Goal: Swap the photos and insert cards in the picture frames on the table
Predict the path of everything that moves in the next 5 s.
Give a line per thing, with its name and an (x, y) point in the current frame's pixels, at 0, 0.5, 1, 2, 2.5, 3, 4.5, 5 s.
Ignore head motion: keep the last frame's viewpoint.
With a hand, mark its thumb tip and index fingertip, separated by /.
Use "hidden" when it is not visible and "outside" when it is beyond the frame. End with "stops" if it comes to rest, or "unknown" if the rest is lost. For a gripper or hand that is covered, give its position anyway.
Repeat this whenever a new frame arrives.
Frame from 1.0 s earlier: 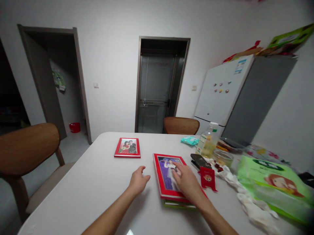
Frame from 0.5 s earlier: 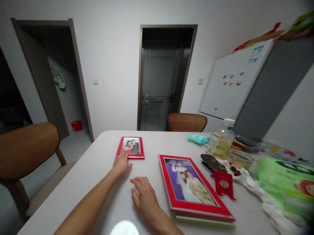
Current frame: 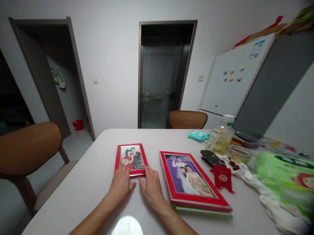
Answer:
small red picture frame: (131, 160) (127, 193) (120, 195) (104, 199) (128, 196) (131, 193) (132, 197) (133, 197)
brown backing board with stand: hidden hidden hidden (89, 217) (119, 203) (117, 200) (122, 200) (117, 205)
couple photo with white card: (132, 158) (127, 190) hidden hidden hidden hidden hidden hidden
left hand: (135, 181)/(132, 170) outside/(133, 212) unknown
right hand: (142, 178)/(143, 166) (144, 189)/(144, 175) (156, 193)/(156, 180) (127, 212)/(127, 193) (135, 209)/(136, 191) (129, 211)/(122, 211) (127, 175)/(129, 172) (130, 192)/(129, 183)

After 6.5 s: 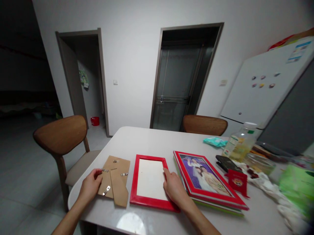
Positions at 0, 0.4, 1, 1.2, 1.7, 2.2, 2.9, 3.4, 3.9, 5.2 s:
brown backing board with stand: (114, 178) (108, 177) stops
couple photo with white card: (151, 179) (149, 173) (128, 168) (131, 175) (131, 176) (131, 176) (131, 176) (123, 162) (155, 168) (150, 179)
left hand: (104, 176)/(104, 172) (144, 197)/(143, 181) (122, 175)/(121, 162) (120, 183)/(121, 176) (118, 181)/(119, 174) (132, 196)/(134, 181) (127, 192)/(132, 179) (114, 167)/(117, 162) (141, 178)/(142, 171) (143, 197)/(142, 191)
right hand: (168, 181)/(164, 169) (164, 171)/(166, 157) (167, 176)/(164, 163) (168, 181)/(164, 170) (168, 184)/(163, 172) (167, 183)/(162, 174) (166, 183)/(161, 174) (162, 179)/(158, 170) (165, 164)/(163, 158) (160, 169)/(162, 166)

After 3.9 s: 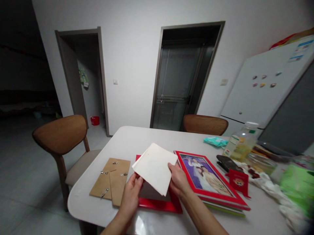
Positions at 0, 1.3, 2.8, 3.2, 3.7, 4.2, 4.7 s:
small red picture frame: (155, 189) (155, 189) (155, 189) (154, 173) (155, 183) (149, 190) (149, 193)
brown backing board with stand: (112, 179) (112, 179) (155, 177) (169, 177) (172, 194) (148, 197) (145, 196)
couple photo with white card: (156, 168) (151, 179) hidden hidden hidden hidden hidden
left hand: (142, 179)/(143, 171) (143, 198)/(143, 191) (142, 193)/(140, 176) (142, 186)/(141, 179) (150, 210)/(148, 193) (146, 220)/(146, 196) (145, 226)/(144, 208)
right hand: (166, 164)/(164, 158) (161, 169)/(163, 166) (158, 186)/(156, 179) (155, 185)/(158, 179) (154, 196)/(157, 188) (160, 205)/(156, 194) (164, 191)/(161, 188)

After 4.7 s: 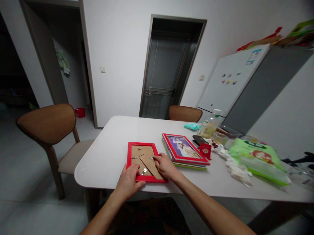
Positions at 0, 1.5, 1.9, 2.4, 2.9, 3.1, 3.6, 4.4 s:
small red picture frame: (145, 161) (146, 164) (146, 164) (146, 169) (147, 170) (142, 160) (173, 138) (186, 145)
brown backing board with stand: (144, 160) (146, 161) (146, 161) (145, 168) (147, 169) (144, 158) hidden hidden
couple photo with white card: hidden hidden hidden hidden hidden hidden (177, 136) (189, 142)
left hand: (144, 183)/(142, 172) (144, 188)/(142, 174) (145, 189)/(141, 176) (144, 193)/(142, 177) (144, 198)/(148, 180) (139, 183)/(144, 167) (164, 136)/(155, 130) (179, 147)/(175, 143)
right hand: (156, 160)/(153, 159) (135, 158)/(135, 162) (135, 160)/(135, 164) (140, 151)/(141, 153) (145, 145)/(146, 149) (162, 146)/(159, 147) (184, 138)/(180, 138) (198, 146)/(196, 148)

